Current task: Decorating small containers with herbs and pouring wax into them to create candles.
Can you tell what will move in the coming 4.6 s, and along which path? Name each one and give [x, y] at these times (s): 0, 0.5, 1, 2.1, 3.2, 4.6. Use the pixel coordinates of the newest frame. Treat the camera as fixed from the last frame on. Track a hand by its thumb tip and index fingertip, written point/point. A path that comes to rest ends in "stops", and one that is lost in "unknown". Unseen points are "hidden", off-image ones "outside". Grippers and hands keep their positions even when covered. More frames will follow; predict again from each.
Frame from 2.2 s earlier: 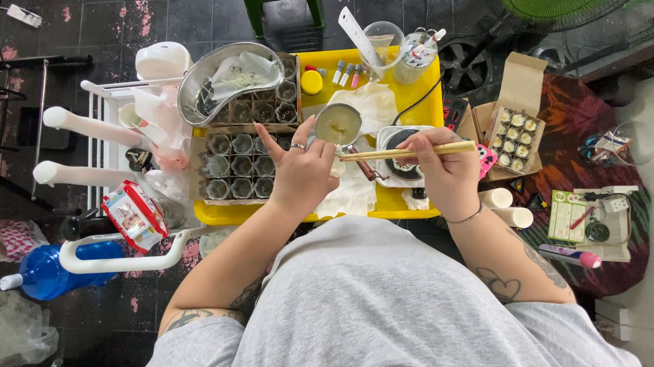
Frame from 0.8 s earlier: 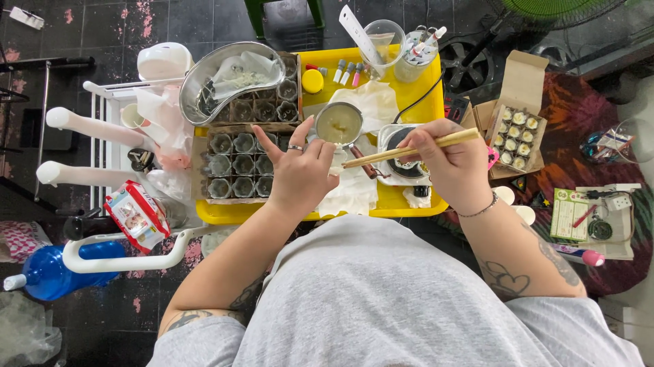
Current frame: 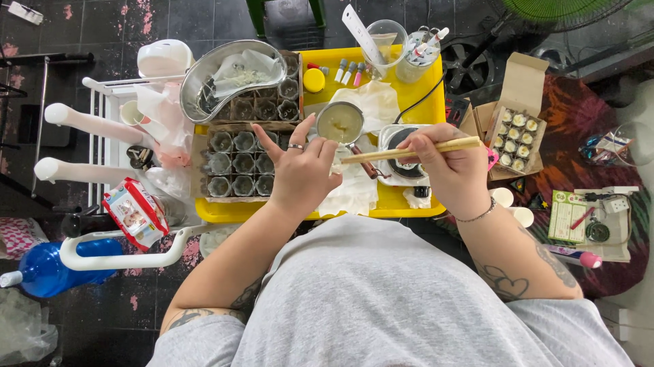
pair of wooden chopsticks: [410, 151] [413, 157] [413, 155] [417, 157] [427, 131] [415, 151]
small faceted glass cup with herbs: [338, 161] [339, 163] [339, 161] [339, 167] [344, 172] [347, 180]
left hand: [336, 176]/[333, 151] [337, 173]/[334, 152] [338, 172]/[333, 150] [345, 186]/[337, 160] [346, 188]/[347, 165] [350, 201]/[347, 170]
right hand: [417, 141]/[412, 144] [426, 143]/[418, 150] [426, 143]/[418, 149] [424, 146]/[415, 152] [458, 94]/[453, 111] [419, 134]/[414, 144]

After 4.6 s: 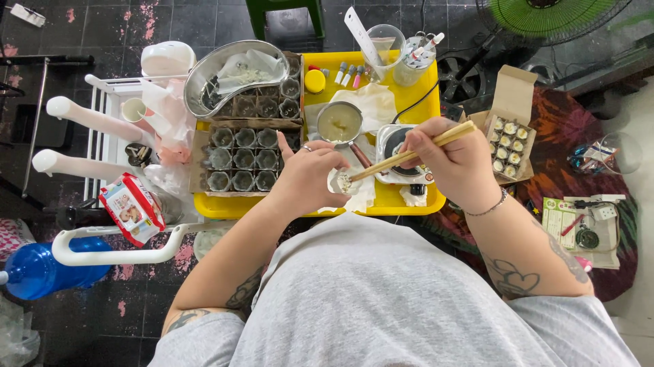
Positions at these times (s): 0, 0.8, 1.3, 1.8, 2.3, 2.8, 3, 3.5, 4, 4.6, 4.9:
pair of wooden chopsticks: [411, 153] [403, 190] [395, 190] [402, 182] [420, 187] [404, 187] [417, 192] [426, 187] [404, 185] [413, 186] [414, 182]
small faceted glass cup with herbs: [343, 181] [343, 152] [341, 140] [346, 144] stops
left hand: [346, 203]/[343, 172] [357, 154]/[337, 145] [359, 145]/[329, 142] [364, 150]/[332, 143] [363, 155]/[334, 145] [363, 158]/[335, 147] [364, 161]/[335, 148] [360, 158]/[331, 147] [360, 158]/[329, 143] [360, 158]/[333, 144] [361, 161]/[334, 142]
right hand: [415, 136]/[409, 147] [393, 201]/[399, 195] [391, 201]/[398, 196] [397, 197]/[403, 187] [420, 201]/[421, 192] [398, 202]/[403, 194] [418, 198]/[420, 194] [430, 187]/[432, 186] [410, 178]/[412, 182] [417, 180]/[418, 184] [418, 173]/[418, 177]

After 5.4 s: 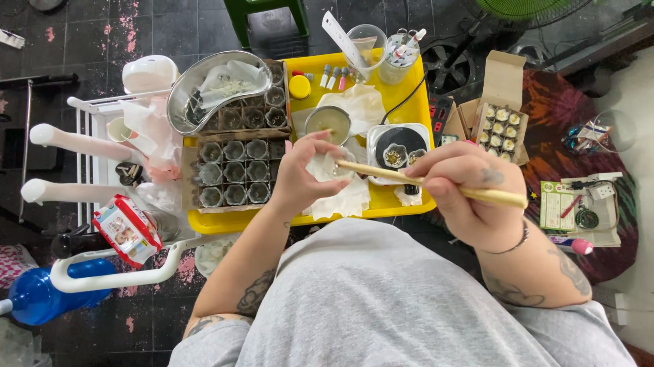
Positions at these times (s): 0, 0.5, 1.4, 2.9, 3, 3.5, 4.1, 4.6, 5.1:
pair of wooden chopsticks: [429, 182] [419, 204] [425, 194] [421, 195] [423, 200] [426, 195] [449, 195] [381, 209] [361, 203]
small faceted glass cup with herbs: [335, 166] [335, 205] [338, 198] [340, 194] [340, 194] [339, 192] [342, 187] stops
left hand: [346, 183]/[336, 158] [330, 227]/[336, 198] [335, 220]/[337, 191] [337, 215]/[337, 184] [335, 216]/[337, 186] [335, 215]/[337, 184] [339, 209]/[338, 179] [346, 204]/[343, 172] [351, 207]/[344, 172]
right hand: [429, 177]/[431, 180] [423, 223]/[420, 211] [429, 197]/[429, 197] [424, 196]/[425, 197] [424, 204]/[424, 205] [426, 192]/[428, 193] [463, 191]/[449, 196] [375, 218]/[379, 205] [356, 215]/[357, 201]

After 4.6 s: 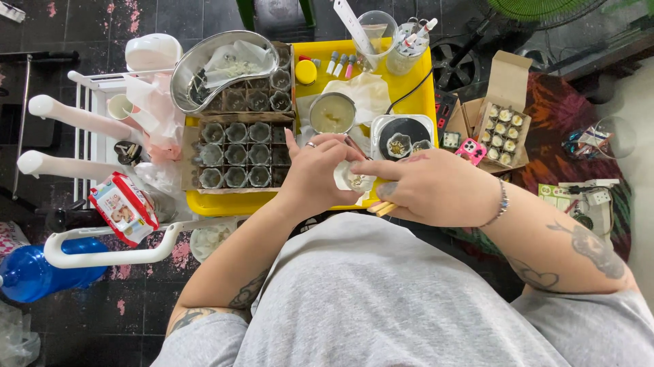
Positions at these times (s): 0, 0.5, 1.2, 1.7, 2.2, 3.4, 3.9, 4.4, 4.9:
pair of wooden chopsticks: [393, 204] [372, 198] [403, 216] [402, 219] [481, 195] [435, 202] [424, 195] [417, 201] [409, 210]
small faceted glass cup with herbs: [357, 177] [353, 181] [352, 172] [352, 170] [352, 169] [349, 167] [341, 166] [343, 160] [343, 157]
left hand: [356, 198]/[355, 165] [360, 201]/[355, 166] [353, 193]/[353, 162] [355, 192]/[353, 161] [352, 188]/[349, 158] [349, 179]/[350, 157] [340, 179]/[345, 154] [340, 166]/[344, 149] [344, 160]/[344, 148]
right hand: [388, 213]/[391, 200] [367, 209]/[368, 196] [394, 227]/[391, 215] [387, 226]/[394, 210] [501, 190]/[483, 198] [441, 229]/[438, 210] [440, 214]/[433, 204] [436, 227]/[427, 211] [422, 255]/[416, 227]

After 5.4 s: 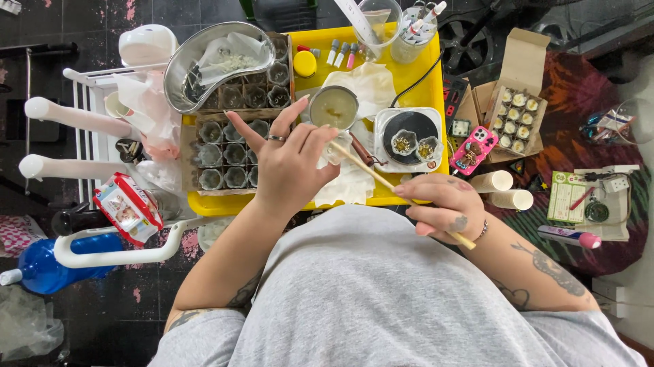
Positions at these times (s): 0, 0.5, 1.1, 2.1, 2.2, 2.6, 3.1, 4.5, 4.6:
pair of wooden chopsticks: [403, 195] [408, 196] [414, 197] [419, 203] [411, 199] [425, 198] [429, 200] [422, 208] [421, 200]
left hand: [334, 155]/[333, 138] [333, 157]/[330, 139] [332, 158]/[330, 142] [334, 160]/[332, 144] [334, 162]/[333, 144] [335, 164]/[334, 145] [337, 164]/[335, 145] [351, 167]/[326, 152] [351, 165]/[326, 152]
right hand: [415, 236]/[411, 210] [423, 234]/[418, 211] [428, 232]/[425, 212] [436, 227]/[432, 213] [422, 223]/[420, 210] [444, 215]/[434, 206] [449, 216]/[441, 206] [425, 235]/[428, 220] [425, 222]/[425, 208]

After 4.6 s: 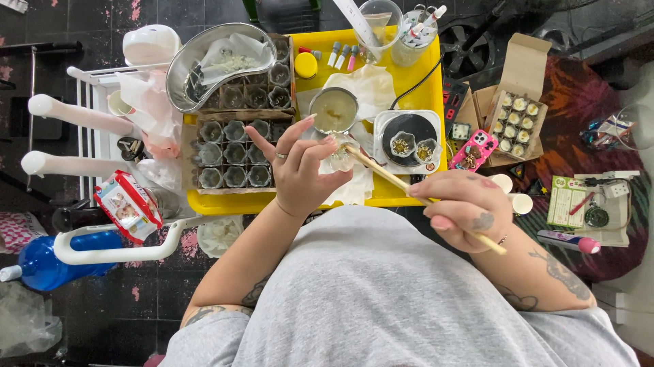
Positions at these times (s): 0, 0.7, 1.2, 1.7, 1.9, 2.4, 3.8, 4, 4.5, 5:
pair of wooden chopsticks: [425, 200] [417, 225] [415, 211] [429, 212] [406, 205] [449, 175] [388, 133] [384, 138] [389, 139] [393, 140]
small faceted glass cup with herbs: [344, 155] [344, 161] [343, 161] [341, 161] [342, 158] [337, 151] hidden hidden [344, 104] [338, 107]
left hand: [356, 164]/[331, 152] [356, 174]/[327, 158] [353, 174]/[332, 151] [351, 176]/[331, 150] [350, 174]/[331, 147] [346, 164]/[327, 145] [330, 107]/[333, 104] [330, 101]/[336, 99] [344, 93]/[336, 95] [339, 91]/[333, 95]
right hand: [429, 221]/[429, 208] [422, 275]/[423, 237] [404, 241]/[415, 223] [426, 224]/[428, 213] [395, 212]/[403, 205] [484, 175]/[463, 178] [395, 127]/[383, 137] [384, 135]/[377, 143] [394, 138]/[386, 144] [405, 137]/[398, 147]

